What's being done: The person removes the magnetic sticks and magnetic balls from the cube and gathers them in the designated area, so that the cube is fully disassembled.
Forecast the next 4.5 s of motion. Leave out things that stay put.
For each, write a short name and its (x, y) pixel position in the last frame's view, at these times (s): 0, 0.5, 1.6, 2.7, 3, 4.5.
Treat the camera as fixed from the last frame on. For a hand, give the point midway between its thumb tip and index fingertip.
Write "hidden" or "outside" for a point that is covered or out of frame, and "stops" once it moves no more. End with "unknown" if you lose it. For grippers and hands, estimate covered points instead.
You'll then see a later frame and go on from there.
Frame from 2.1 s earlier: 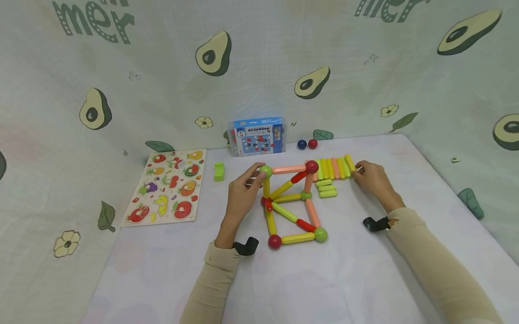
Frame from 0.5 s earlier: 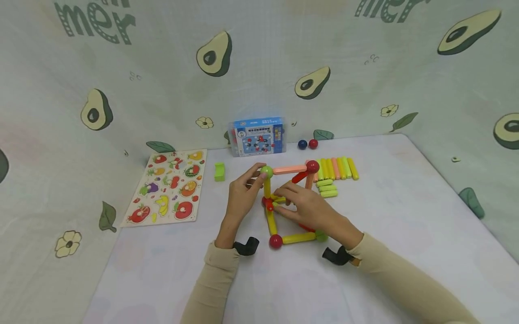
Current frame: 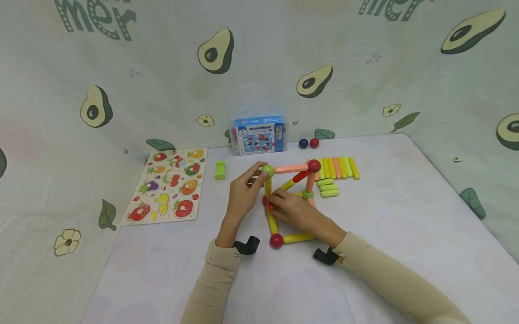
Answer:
short red magnetic stick: (270, 206) (271, 205) (334, 196) stops
right hand: (270, 210) (271, 211) (340, 200) (312, 219) (312, 206) (305, 170)

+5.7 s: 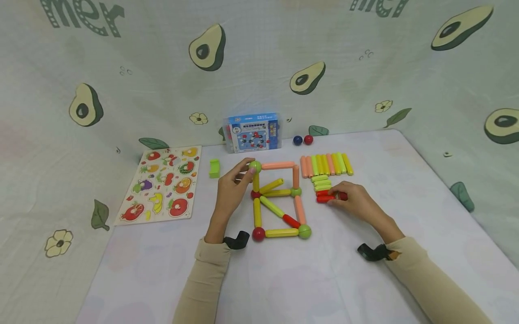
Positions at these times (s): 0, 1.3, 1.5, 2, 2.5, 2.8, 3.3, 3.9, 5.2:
red magnetic ball: (342, 195) (328, 145) (324, 140) (319, 139) stops
long pink magnetic stick: (277, 166) (277, 166) (277, 166) (277, 166) (277, 166) (277, 166) (277, 168) (284, 162) (350, 156)
right hand: (333, 200) (331, 145) (327, 141) (322, 138) (321, 135) (303, 152) (291, 172) (295, 166) (362, 160)

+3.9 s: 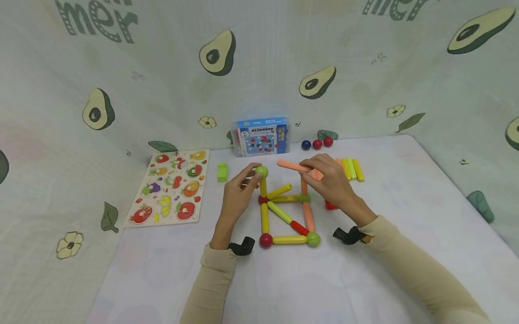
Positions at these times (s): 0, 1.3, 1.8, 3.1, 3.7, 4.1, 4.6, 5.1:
long pink magnetic stick: (294, 167) (361, 162) (373, 167) (364, 170) stops
long pink magnetic stick: (304, 184) (304, 184) (304, 184) (304, 184) (306, 184) (311, 183) (339, 168) (362, 164)
right hand: (304, 171) (373, 166) (383, 169) (322, 182) (306, 195) (313, 190) (346, 175) (371, 171)

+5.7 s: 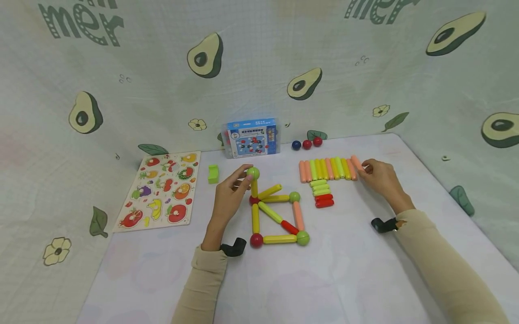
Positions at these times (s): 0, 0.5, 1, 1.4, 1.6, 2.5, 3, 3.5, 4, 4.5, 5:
long yellow magnetic stick: (270, 191) (270, 191) (270, 191) (267, 192) (268, 191) (274, 189) (272, 193) (263, 191) (263, 193) (260, 191) (286, 176)
magnetic stick-and-ball square frame: (277, 219) (277, 219) (276, 218) (275, 219) (275, 218) (276, 210) (277, 214) (269, 209) stops
right hand: (366, 169) (359, 172) (303, 183) (275, 192) (277, 190) (280, 194) (278, 198) (259, 195) (259, 198) (255, 194) (285, 179)

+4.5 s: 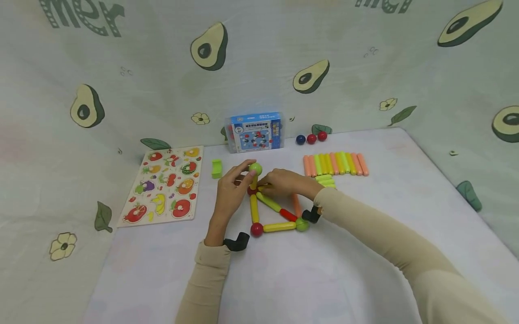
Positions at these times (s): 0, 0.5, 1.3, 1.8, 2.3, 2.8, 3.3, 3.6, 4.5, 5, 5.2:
long yellow magnetic stick: (266, 187) (293, 173) (366, 157) (371, 164) (371, 168) (369, 165) stops
green magnetic ball: (255, 169) (253, 169) (252, 169) (252, 169) (249, 168) (243, 167) (244, 167) (245, 167) (279, 145) (321, 143) (330, 141)
left hand: (255, 167) (254, 167) (250, 166) (250, 167) (246, 165) (245, 172) (247, 173) stops
right hand: (260, 190) (291, 175) (368, 150) (374, 156) (366, 151) (287, 165) (248, 168) (245, 170) (281, 146) (325, 144) (334, 143)

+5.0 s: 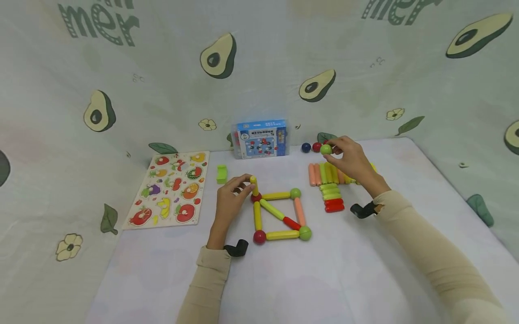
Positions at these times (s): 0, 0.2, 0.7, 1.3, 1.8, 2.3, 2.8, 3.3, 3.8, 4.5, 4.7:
green magnetic ball: (326, 150) (335, 148) stops
long yellow magnetic stick: (255, 186) (254, 187) (255, 186) (254, 185) (254, 184) (255, 186) (254, 187) (256, 185) (283, 163) (347, 164) (361, 163)
left hand: (254, 182) (253, 182) (253, 182) (253, 182) (253, 181) (254, 182) (255, 193) stops
right hand: (330, 151) (339, 150) (343, 146) (343, 145) (338, 142) (267, 178) (253, 184) (256, 182) (289, 159) (359, 164) (373, 164)

